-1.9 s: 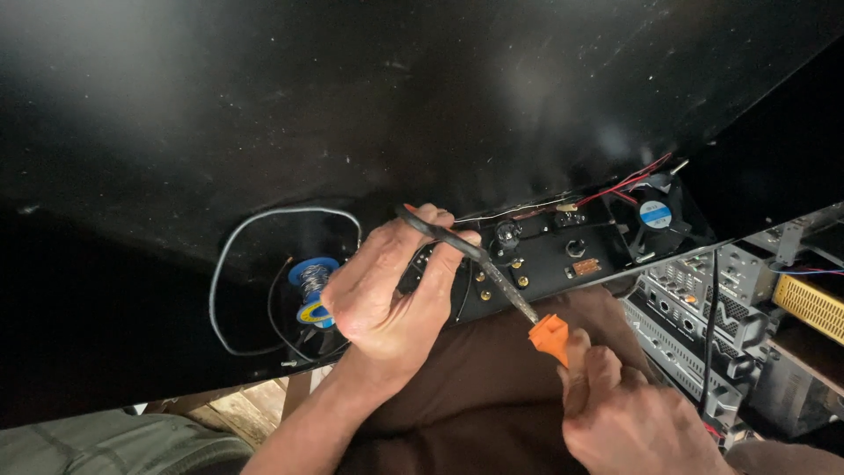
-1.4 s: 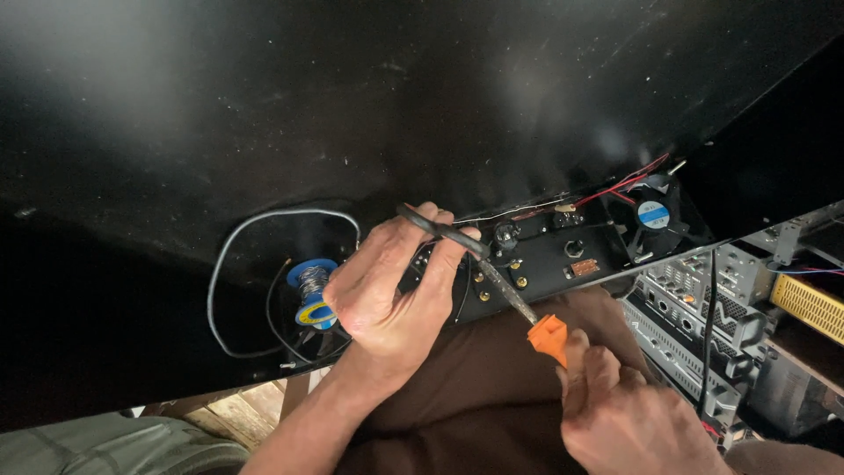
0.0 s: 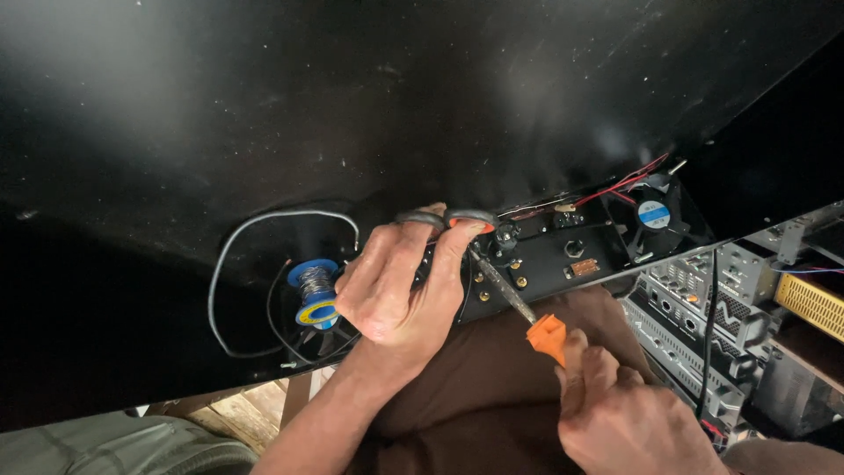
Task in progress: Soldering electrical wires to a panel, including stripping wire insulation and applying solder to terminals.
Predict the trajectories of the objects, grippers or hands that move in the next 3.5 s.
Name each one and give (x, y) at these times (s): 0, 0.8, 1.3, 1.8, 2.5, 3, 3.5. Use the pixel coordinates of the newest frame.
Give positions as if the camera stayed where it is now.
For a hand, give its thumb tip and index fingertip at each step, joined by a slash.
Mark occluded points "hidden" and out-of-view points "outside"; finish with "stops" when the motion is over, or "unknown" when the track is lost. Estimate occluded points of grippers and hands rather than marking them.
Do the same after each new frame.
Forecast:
orange-handled soldering iron: (546, 335) (543, 335) (542, 337) (541, 336) (568, 352) hidden hidden
scissors with gray and orange handles: (444, 222) (463, 220) (464, 223) (462, 227) (462, 228) (476, 222) (485, 219)
left hand: (477, 217)/(435, 236) (495, 207)/(466, 227) (491, 209)/(471, 225) (488, 209)/(461, 241) (490, 215)/(461, 244) (500, 210)/(486, 233) (508, 203)/(486, 216)
right hand: (585, 374)/(580, 333) (590, 384)/(581, 332) (591, 384)/(578, 334) (589, 377)/(570, 337) (605, 383)/(598, 354) (821, 376)/(797, 350) (747, 311)/(731, 286)

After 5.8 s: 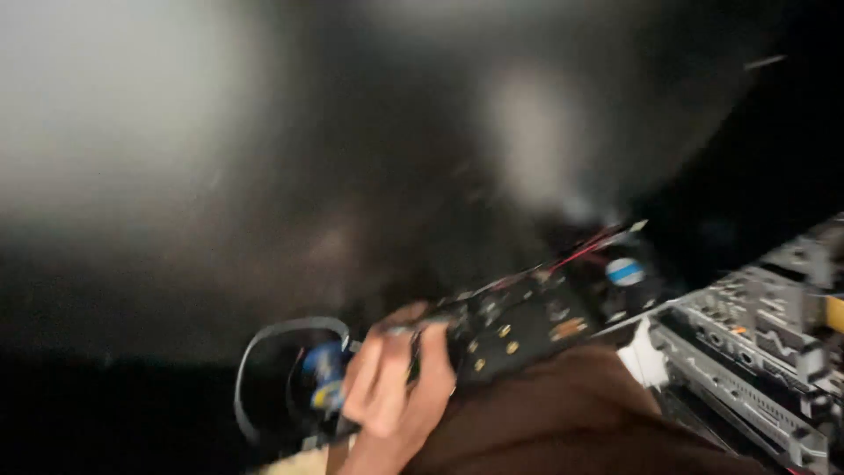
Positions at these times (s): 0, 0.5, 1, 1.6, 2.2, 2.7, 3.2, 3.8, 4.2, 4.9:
scissors with gray and orange handles: (415, 326) (417, 332) (417, 332) (416, 336) (396, 360) (282, 443) (284, 357) (341, 345) stops
left hand: (425, 317)/(435, 333) (410, 303)/(405, 326) (411, 298)/(410, 320) (401, 304)/(418, 312) (410, 323)/(381, 323) (310, 393)/(306, 386) (240, 408)/(282, 373) (305, 440)/(311, 416) (400, 392)/(419, 365) (392, 341)/(395, 333)

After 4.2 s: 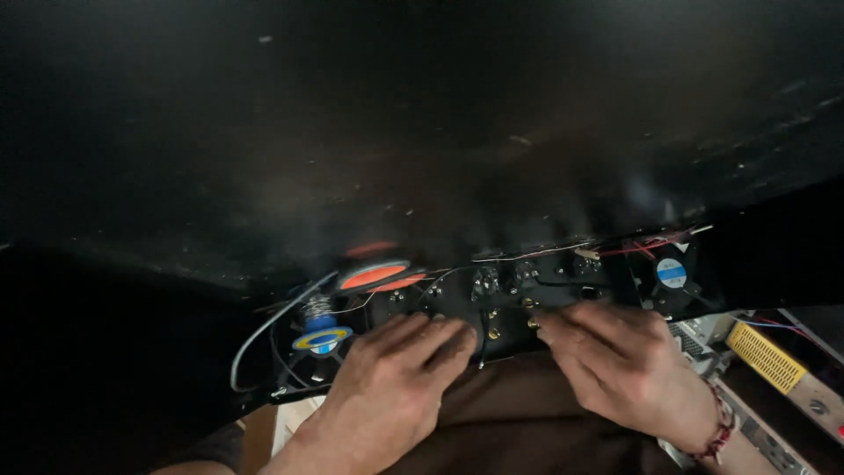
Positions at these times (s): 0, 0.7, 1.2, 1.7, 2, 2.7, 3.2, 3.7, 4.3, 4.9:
left hand: (430, 347)/(466, 323) (479, 295)/(484, 286) (441, 302)/(463, 286) (468, 301)/(481, 272) (471, 300)/(485, 270) (449, 305)/(488, 257) (443, 307)/(475, 265) (440, 313)/(458, 284) (432, 315)/(453, 286) (431, 312)/(453, 276)
right hand: (550, 332)/(538, 322) (545, 307)/(533, 290) (524, 279)/(508, 264) (538, 281)/(505, 262) (536, 285)/(504, 261) (537, 292)/(510, 264) (550, 292)/(526, 271) (506, 285)/(509, 270) (510, 281)/(513, 272) (533, 302)/(515, 283)

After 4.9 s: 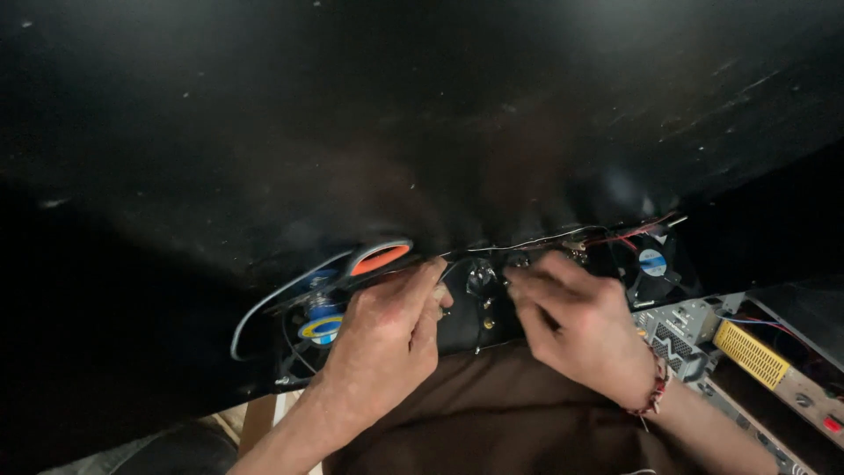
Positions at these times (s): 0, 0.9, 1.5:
left hand: (426, 299)/(447, 263) (437, 293)/(458, 254) (440, 288)/(468, 252)
right hand: (521, 288)/(504, 270) (518, 294)/(497, 271) (519, 310)/(495, 273)

